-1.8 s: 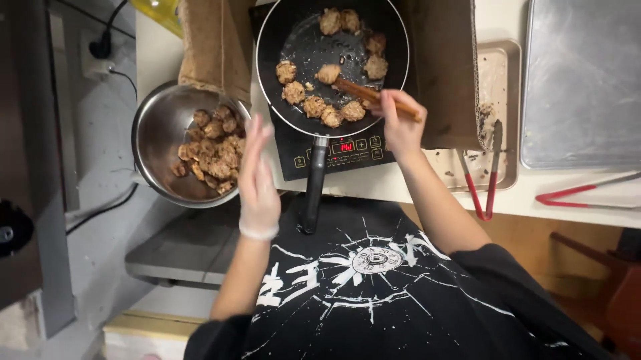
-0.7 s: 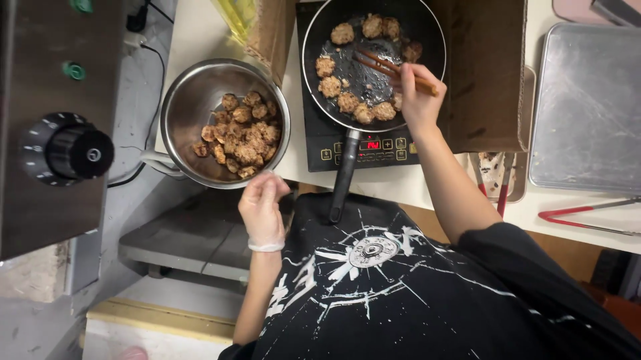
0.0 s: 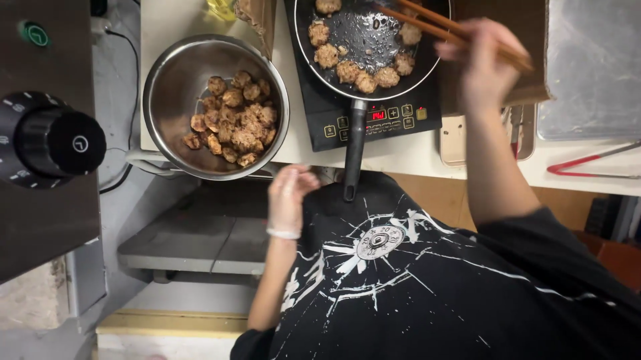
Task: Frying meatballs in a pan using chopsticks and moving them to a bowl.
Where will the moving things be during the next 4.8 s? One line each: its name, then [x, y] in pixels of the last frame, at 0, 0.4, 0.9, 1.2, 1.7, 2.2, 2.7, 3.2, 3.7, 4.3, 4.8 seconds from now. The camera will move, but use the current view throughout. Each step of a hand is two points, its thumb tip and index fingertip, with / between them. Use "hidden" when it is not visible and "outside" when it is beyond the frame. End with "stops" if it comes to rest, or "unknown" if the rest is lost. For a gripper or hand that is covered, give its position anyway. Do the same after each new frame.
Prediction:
wooden chopsticks: [453, 33] [526, 67] [529, 64] [491, 75] [444, 66] [399, 73] [430, 31] [432, 29] [409, 82] [537, 82] [613, 57]
black frying pan: [371, 26] [400, 9] [420, 7] [420, 2] outside [380, 10] [380, 10] [379, 10] [381, 10] [402, 9] outside
fried meatball: [348, 71] [348, 71] [348, 71] [348, 71] [348, 71] [354, 47] [353, 46] [348, 36] [349, 61] [387, 37] [387, 37]
left hand: [297, 170]/[308, 168] [365, 140]/[381, 148] [374, 145]/[388, 154] [379, 145]/[393, 154] [370, 144]/[382, 153] [371, 146]/[381, 151] [374, 146]/[384, 149] [375, 144]/[384, 148] [377, 146]/[388, 150] [374, 142]/[383, 143] [412, 115]/[432, 111]
right hand: [487, 25]/[468, 29] [593, 75]/[562, 78] [557, 61]/[544, 65] [484, 77]/[488, 74] [440, 64]/[443, 65] [400, 98]/[403, 86] [457, 3]/[442, 24] [474, 3]/[456, 20] [413, 80]/[412, 81] [587, 92]/[560, 95] outside

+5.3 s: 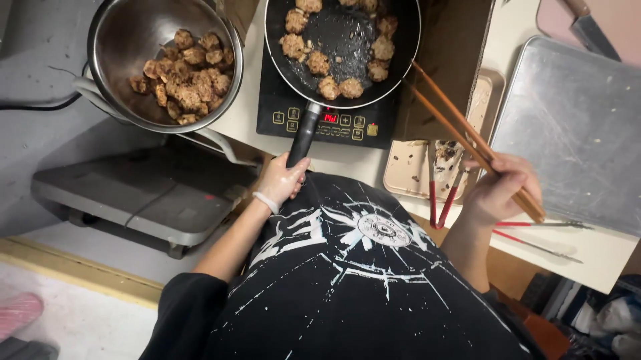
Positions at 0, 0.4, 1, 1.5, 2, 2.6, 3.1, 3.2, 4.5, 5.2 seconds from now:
wooden chopsticks: [475, 144] [489, 132] [415, 121] [400, 125] [389, 100] [379, 101] [353, 71] [353, 73] [398, 105] [413, 117]
black frying pan: [343, 32] [349, 39] [348, 41] [344, 41] [348, 31] [335, 25] [326, 30] [325, 32] [321, 31] outside
left hand: [308, 161]/[305, 165] [301, 164]/[296, 168] [304, 161]/[299, 167] [306, 161]/[302, 168] [306, 160]/[302, 167] [304, 164]/[300, 173] [304, 164]/[301, 172] [304, 164]/[300, 173] [297, 157]/[301, 166] [283, 139]/[285, 147]
right hand: [526, 174]/[506, 166] [540, 167]/[517, 157] [447, 133]/[431, 137] [422, 127]/[410, 133] [399, 104]/[392, 108] [389, 101]/[380, 105] [362, 69]/[357, 74] [360, 68]/[355, 76] [424, 105]/[409, 115] [441, 125]/[421, 122]

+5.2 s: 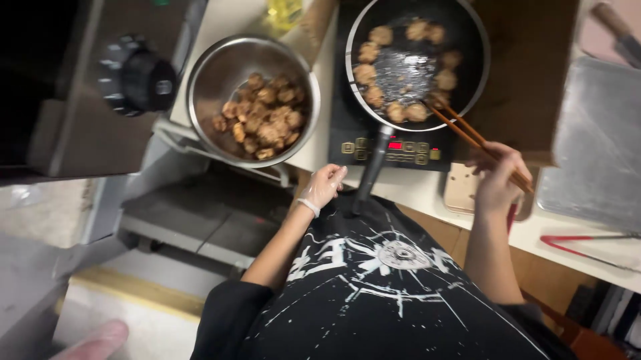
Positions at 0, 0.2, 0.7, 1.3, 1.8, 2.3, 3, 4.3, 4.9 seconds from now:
wooden chopsticks: [479, 144] [478, 142] [414, 131] [404, 134] [449, 153] [410, 157] [422, 85] outside outside
fried meatball: [435, 34] [435, 34] [435, 34] [435, 34] [435, 34] [435, 34] [435, 34] outside outside
left hand: [345, 169]/[344, 176] [336, 168]/[330, 181] [328, 177]/[321, 190] [350, 159]/[347, 172] [405, 174]/[402, 169] [332, 180]/[337, 190] [309, 129]/[313, 119] [305, 96]/[311, 93] [306, 103]/[311, 100]
right hand: [511, 151]/[487, 148] [521, 150]/[490, 150] [428, 133]/[423, 131] [412, 142]/[402, 137] [449, 161]/[443, 155] [427, 164]/[415, 168] [440, 83]/[433, 90] [419, 12]/[422, 12] outside

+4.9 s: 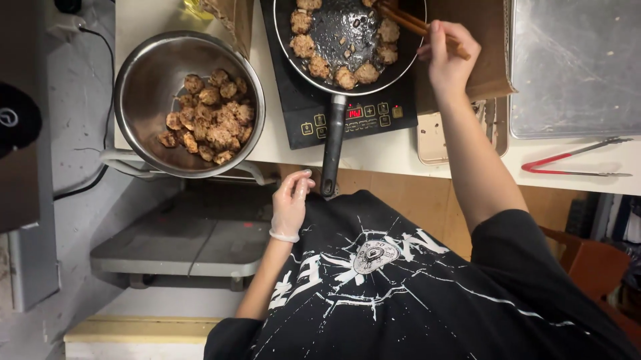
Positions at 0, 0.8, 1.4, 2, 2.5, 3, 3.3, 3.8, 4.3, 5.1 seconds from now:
wooden chopsticks: [421, 29] [402, 68] [412, 64] [402, 58] [418, 62] [423, 50] [439, 47] [408, 52] [434, 50] [319, 142]
fried meatball: [369, 2] [364, 37] [378, 20] [379, 20] [380, 25] [383, 25] [383, 30] [382, 22] [368, 17] [254, 143]
right hand: [435, 23]/[431, 25] [404, 63]/[405, 64] [413, 66]/[414, 63] [405, 65]/[404, 62] [419, 66]/[420, 63] [433, 47]/[424, 49] [461, 42]/[445, 47] [408, 59]/[408, 58] [475, 43]/[456, 49] [339, 140]/[332, 144]

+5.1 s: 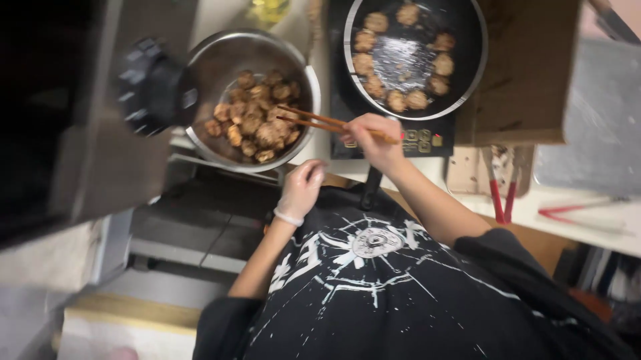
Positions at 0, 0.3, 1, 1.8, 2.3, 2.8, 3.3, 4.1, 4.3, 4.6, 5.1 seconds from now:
wooden chopsticks: [339, 125] [467, 76] [442, 43] [460, 39] [332, 118] [482, 98] [440, 71] [439, 62] [446, 55] [458, 67] [438, 53]
fried meatball: [279, 114] [263, 114] [263, 114] [263, 114] hidden hidden hidden hidden hidden hidden hidden
fried meatball: [443, 42] [443, 42] [443, 42] [387, 13] [262, 112] hidden hidden hidden hidden hidden hidden
fried meatball: [442, 64] [442, 64] [442, 64] [442, 64] [442, 64] [442, 64] [417, 36] [422, 23] [414, 22] [416, 28] [391, 15]
right hand: [359, 125]/[351, 129] [488, 72]/[471, 78] [440, 42]/[441, 43] [504, 25]/[481, 36] [361, 108]/[349, 119] [511, 102]/[490, 109] [438, 77]/[441, 77] [433, 79]/[440, 78] [443, 65]/[445, 65] [461, 63]/[460, 67] [466, 53]/[449, 59]

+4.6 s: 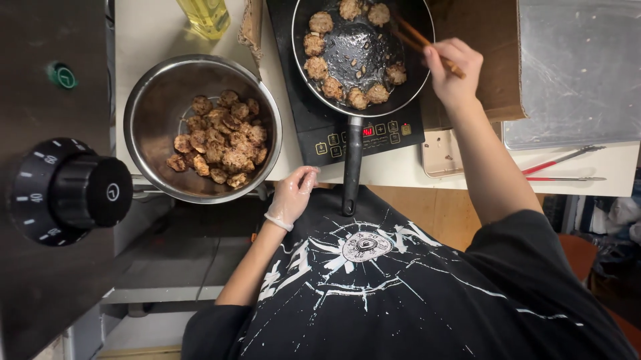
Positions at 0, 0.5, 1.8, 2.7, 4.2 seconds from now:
wooden chopsticks: [427, 48] [405, 36] [396, 52] [375, 62] [383, 67]
fried meatball: [379, 14] [352, 4] [370, 21] stops
fried meatball: [314, 44] [314, 44] [314, 44] [314, 44] [343, 42]
right hand: [429, 44]/[429, 48] [433, 32]/[417, 40] [403, 49]/[400, 54] [376, 70]/[380, 65] [381, 77]/[383, 74]

